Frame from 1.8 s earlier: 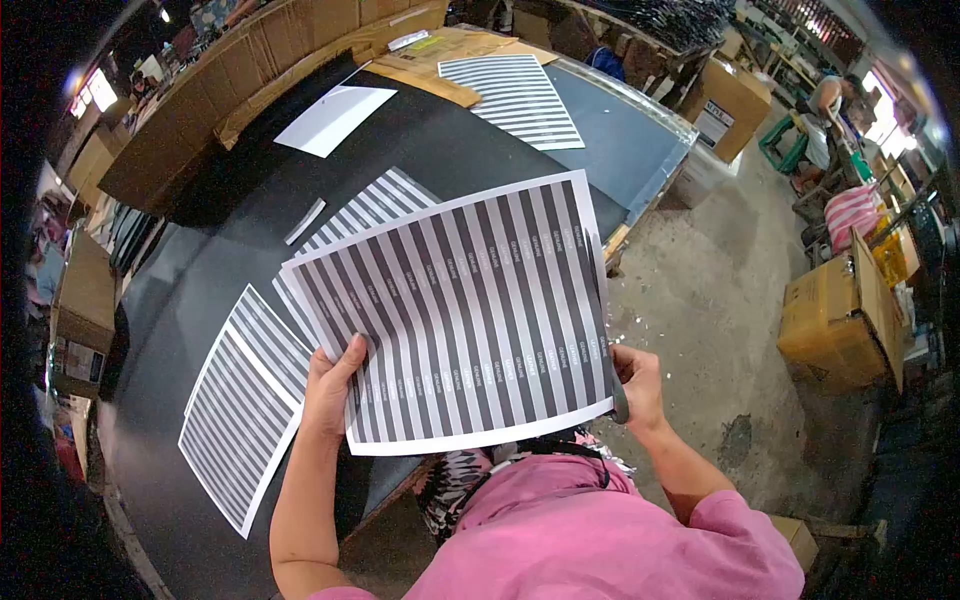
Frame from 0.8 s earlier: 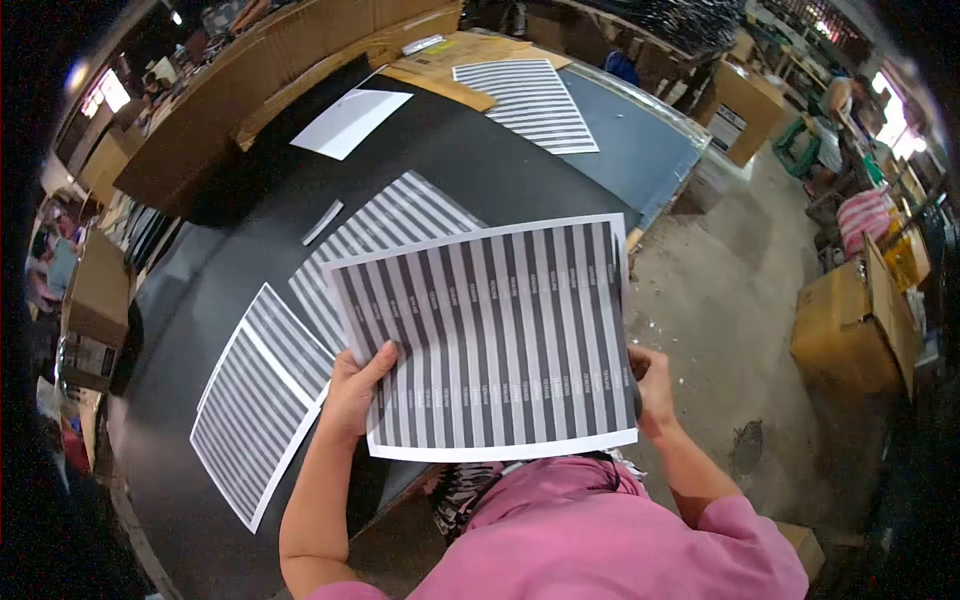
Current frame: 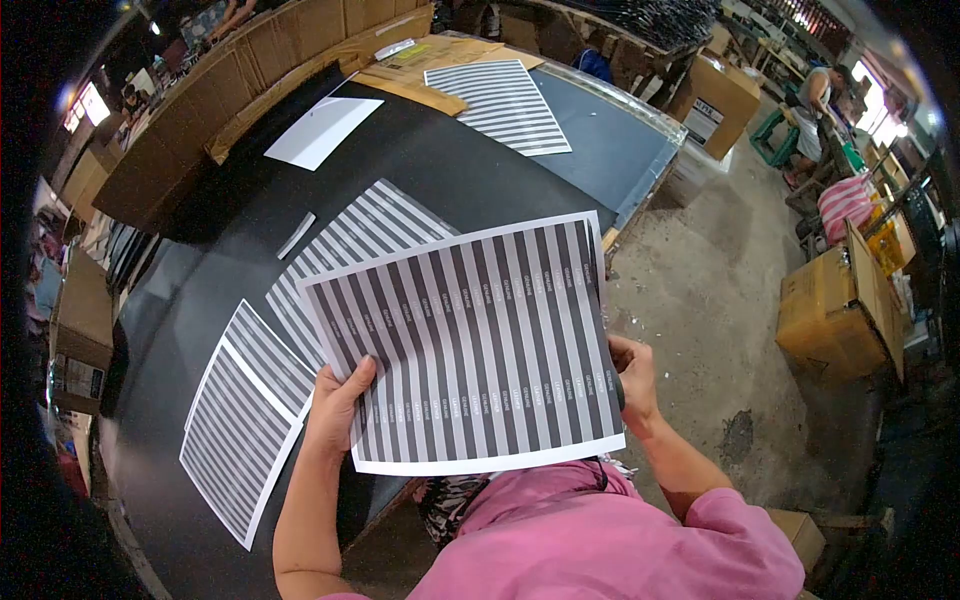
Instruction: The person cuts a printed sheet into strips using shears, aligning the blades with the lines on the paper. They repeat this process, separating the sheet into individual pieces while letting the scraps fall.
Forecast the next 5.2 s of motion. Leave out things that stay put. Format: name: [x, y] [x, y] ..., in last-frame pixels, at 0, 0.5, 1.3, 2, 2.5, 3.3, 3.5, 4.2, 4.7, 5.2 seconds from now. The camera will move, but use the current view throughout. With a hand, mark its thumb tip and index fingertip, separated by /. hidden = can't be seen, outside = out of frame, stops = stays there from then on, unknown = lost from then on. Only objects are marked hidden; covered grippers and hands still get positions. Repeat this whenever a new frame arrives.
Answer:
striped printed label sheet: [473, 348] [472, 349] [475, 373] [444, 321] [422, 292] [380, 292] [383, 294] stops
large black shears: [609, 333] [611, 336] [610, 333] [641, 265] [623, 309] [579, 409] [572, 407] [568, 399] stops
left hand: [371, 360]/[376, 355] [370, 360]/[375, 353] [381, 367]/[386, 362] [274, 335]/[332, 329] [379, 365]/[378, 344] [332, 343]/[340, 331] stops
right hand: [579, 366]/[592, 364] [582, 369]/[592, 364] [585, 363]/[591, 360] [598, 298]/[596, 287] [563, 337]/[561, 333] [561, 449]/[576, 439] [555, 446]/[565, 441] [546, 442]/[565, 437] [550, 440]/[570, 441] [553, 437]/[574, 442]

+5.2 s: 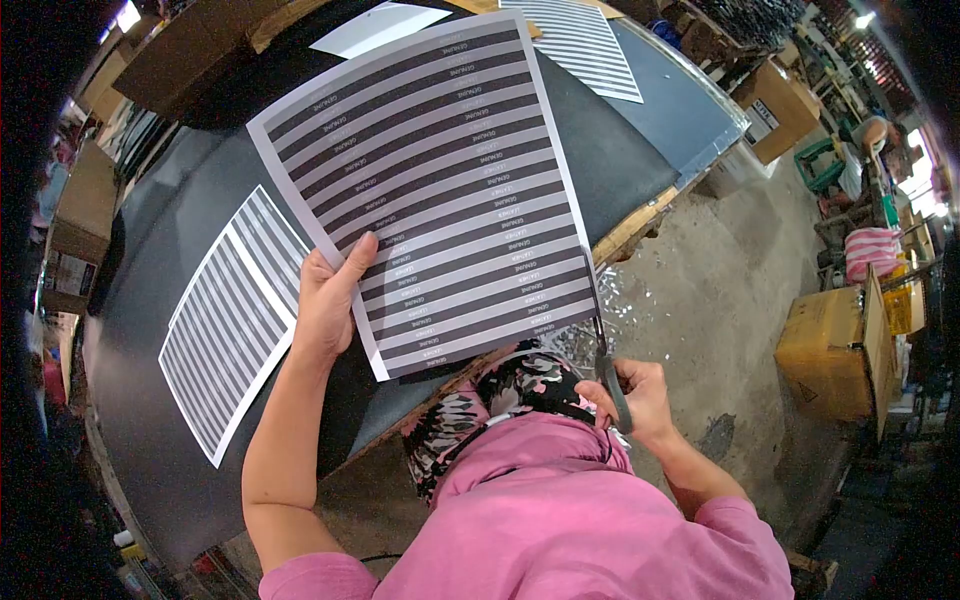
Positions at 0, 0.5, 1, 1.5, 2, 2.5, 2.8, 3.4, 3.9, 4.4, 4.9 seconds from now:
striped printed label sheet: [435, 195] [451, 213] [464, 217] [463, 218] [474, 232] [481, 235] [482, 236] [503, 263] [501, 257] [516, 277] [515, 274]
large black shears: [603, 348] [606, 347] [619, 333] [618, 332] [617, 334] [626, 324] [626, 323] [632, 314] [632, 307] [639, 300] [641, 282]
left hand: [368, 237]/[379, 227] [384, 249]/[392, 242] [396, 256]/[408, 250] [395, 255]/[406, 245] [406, 264]/[412, 255] [415, 268]/[426, 261] [414, 268]/[423, 261] [436, 288]/[442, 278] [434, 284]/[440, 273] [446, 300]/[451, 290] [448, 299]/[452, 286]
right hand: [581, 387]/[599, 397] [580, 386]/[594, 395] [588, 365]/[593, 371] [587, 364]/[595, 375] [588, 370]/[593, 376] [597, 361]/[600, 361] [596, 363]/[603, 363] [598, 345]/[599, 333] [598, 343]/[598, 327] [598, 334]/[600, 323] [605, 314]/[607, 309]

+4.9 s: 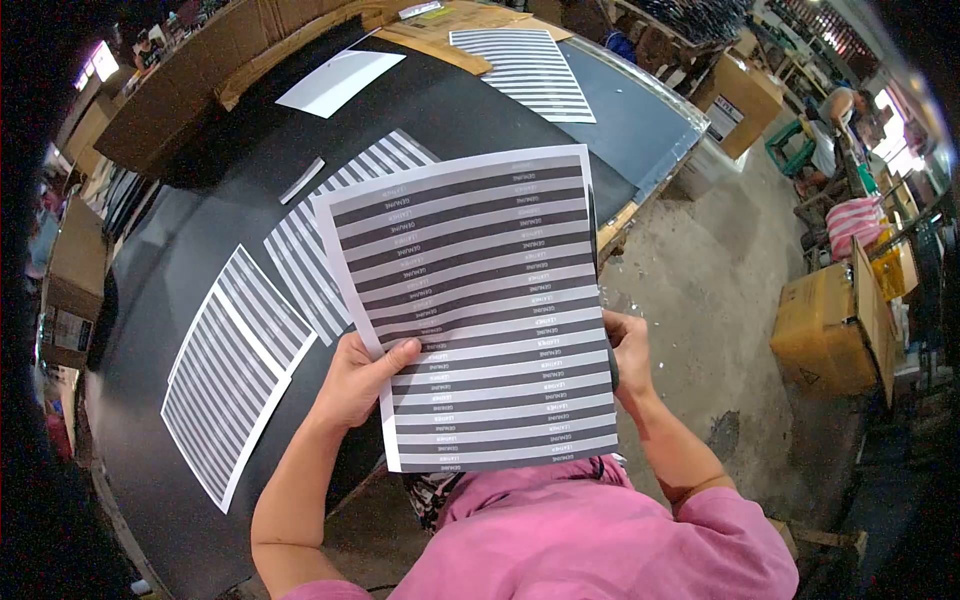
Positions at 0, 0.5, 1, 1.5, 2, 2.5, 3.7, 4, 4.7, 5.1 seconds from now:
striped printed label sheet: [477, 312] [480, 316] [485, 322] [485, 324] [489, 351] [509, 228] [443, 252] stops
large black shears: [605, 303] [605, 305] [607, 282] [605, 284] [647, 271] [693, 222] [607, 366] [609, 357] stops
left hand: [416, 343]/[421, 329] [417, 347]/[424, 333] [424, 352]/[429, 342] [422, 352]/[430, 342] [426, 363]/[427, 351] [281, 315]/[379, 311] [356, 313]/[342, 293] stops
right hand: [571, 338]/[574, 333] [572, 343]/[574, 334] [572, 314]/[577, 311] [576, 317]/[584, 325] [627, 296]/[602, 295] [639, 234]/[634, 223] [584, 410]/[596, 403] [586, 402]/[597, 395] stops

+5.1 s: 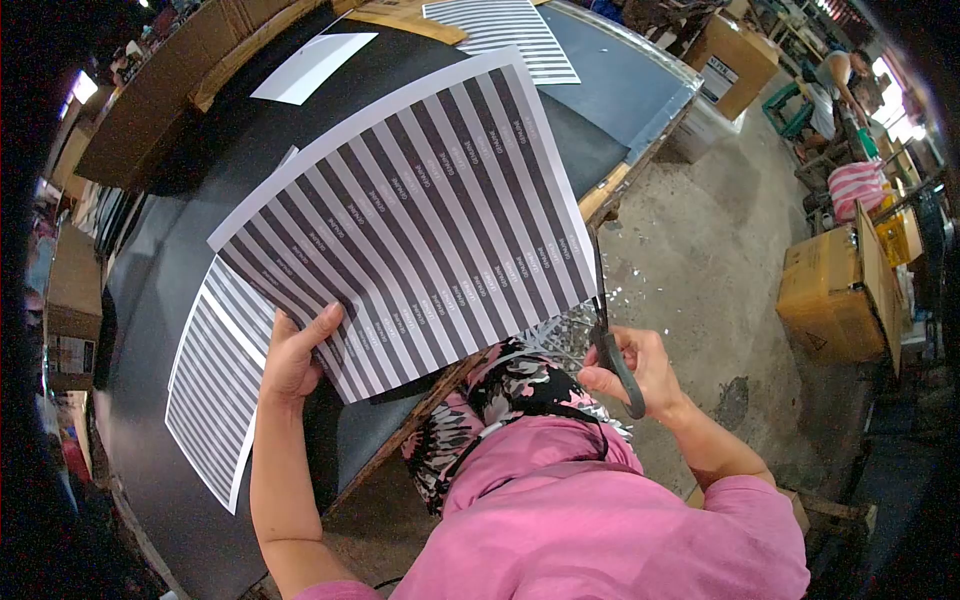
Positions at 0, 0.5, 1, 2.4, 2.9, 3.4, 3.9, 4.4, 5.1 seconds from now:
striped printed label sheet: [424, 235] [422, 235] [425, 236] [452, 255] [466, 272] [464, 270] [459, 257] [475, 285] [479, 299]
large black shears: [605, 327] [604, 328] [606, 333] [618, 315] [623, 299] [620, 297] [615, 300] [621, 284] [622, 278]
right hand: [578, 376]/[597, 367] [584, 372]/[611, 377] [584, 375]/[600, 382] [594, 354]/[596, 349] [595, 344]/[594, 333] [598, 346]/[607, 343] [597, 352]/[609, 346] [591, 322]/[593, 314] [593, 320]/[595, 307]

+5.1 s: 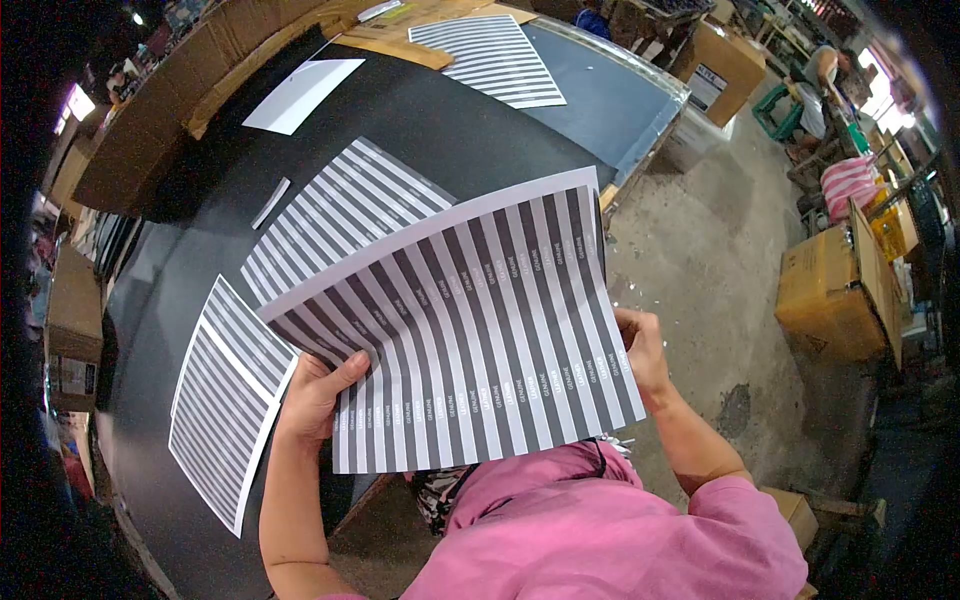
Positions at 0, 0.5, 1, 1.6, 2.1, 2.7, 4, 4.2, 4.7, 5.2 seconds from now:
striped printed label sheet: [470, 330] [471, 329] [472, 329] [472, 340] [471, 360] [452, 256] [378, 296] [366, 291] [349, 284] [362, 277]
large black shears: [610, 303] [612, 305] [614, 302] [611, 281] [627, 301] [666, 251] [593, 379] [587, 383] [568, 397] [558, 385]
left hand: [368, 355]/[360, 330] [370, 355]/[361, 330] [371, 356]/[360, 330] [377, 363]/[371, 334] [370, 367]/[366, 344] [281, 348]/[336, 336] [332, 332]/[342, 316] [321, 325]/[332, 311] [303, 316]/[314, 302] [309, 317]/[311, 310]
right hand: [583, 347]/[585, 332] [582, 347]/[589, 340] [582, 344]/[598, 348] [584, 327]/[594, 330] [600, 326]/[599, 334] [610, 272]/[599, 265] [569, 416]/[572, 407] [566, 419]/[572, 411] [553, 436]/[558, 427] [538, 430]/[559, 423]

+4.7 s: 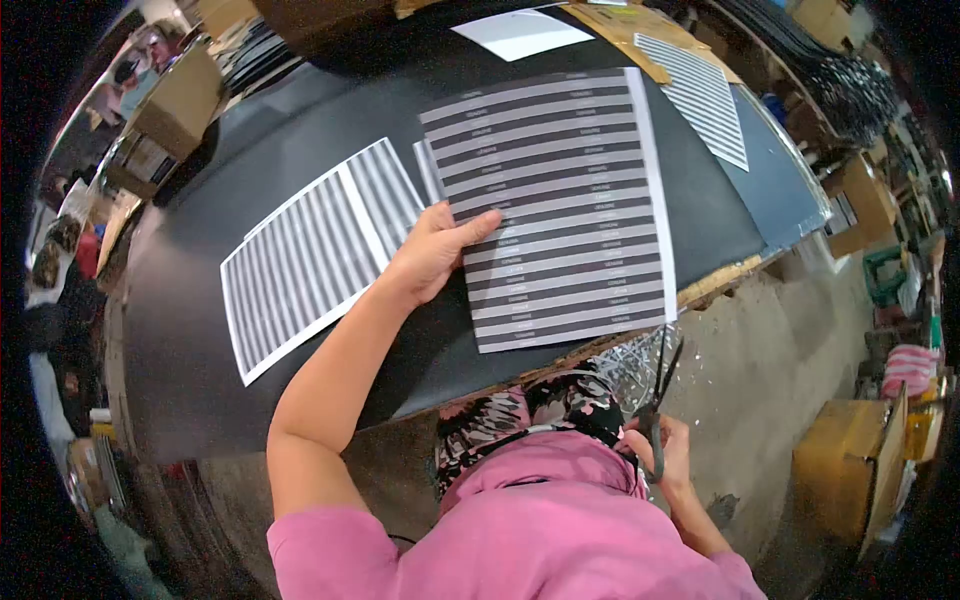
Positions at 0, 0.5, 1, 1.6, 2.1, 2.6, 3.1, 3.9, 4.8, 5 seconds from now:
striped printed label sheet: [552, 210] [561, 212] [564, 215] [567, 215] [568, 216] [565, 215] [582, 244] [580, 242] [599, 267] [598, 266]
large black shears: [654, 408] [655, 392] [656, 376] [657, 377] [657, 379] [656, 380] [663, 380] [670, 367] [679, 361] [679, 360]
left hand: [497, 212]/[502, 207] [501, 216]/[492, 213] [503, 221]/[502, 223] [510, 218]/[508, 213] [509, 221]/[508, 219] [505, 220]/[505, 215] [524, 242]/[526, 231] [525, 242]/[523, 234] [547, 264]/[542, 247] [546, 264]/[542, 245]
right hand: [625, 435]/[630, 430] [623, 422]/[636, 426] [628, 409]/[642, 414] [631, 409]/[644, 416] [630, 409]/[645, 424] [628, 411]/[640, 419] [630, 407]/[636, 412] [639, 389]/[643, 403] [647, 385]/[651, 383] [649, 384]/[653, 386]

